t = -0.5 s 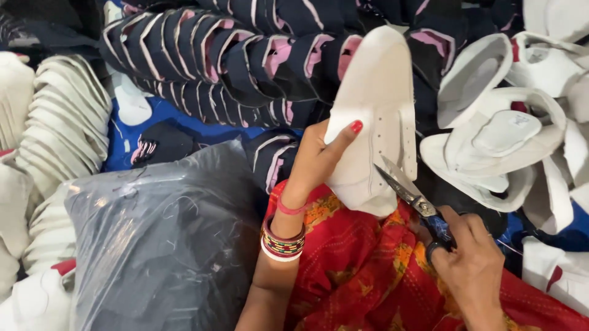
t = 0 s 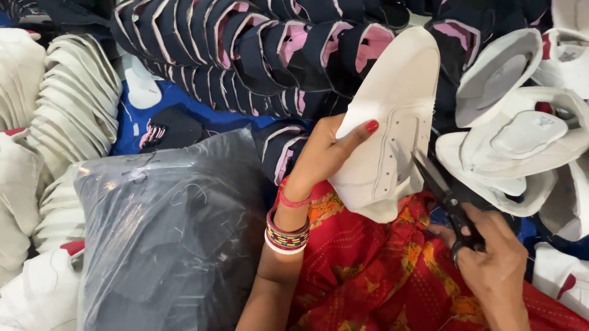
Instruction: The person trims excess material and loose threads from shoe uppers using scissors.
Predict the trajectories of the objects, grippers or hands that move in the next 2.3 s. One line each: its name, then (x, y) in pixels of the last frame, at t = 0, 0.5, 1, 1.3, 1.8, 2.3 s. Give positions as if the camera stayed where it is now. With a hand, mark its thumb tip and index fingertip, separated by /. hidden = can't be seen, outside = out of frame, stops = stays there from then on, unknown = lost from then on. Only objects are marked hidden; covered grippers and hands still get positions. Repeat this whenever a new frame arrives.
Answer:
white shoe upper: (390, 124) (399, 120) (411, 97) (380, 85) (381, 90) (455, 156)
black-handled scissors: (449, 202) (472, 185) (530, 110) (459, 184) (443, 191) hidden
left hand: (373, 126)/(377, 129) (361, 121)/(365, 132) (371, 153)/(377, 118) (363, 139)/(363, 107) (362, 147)/(367, 116) (351, 166)/(384, 163)
right hand: (443, 229)/(463, 205) (443, 217)/(462, 196) (488, 129)/(498, 128) (468, 200)/(495, 189) (476, 228)/(474, 193) (522, 163)/(471, 147)

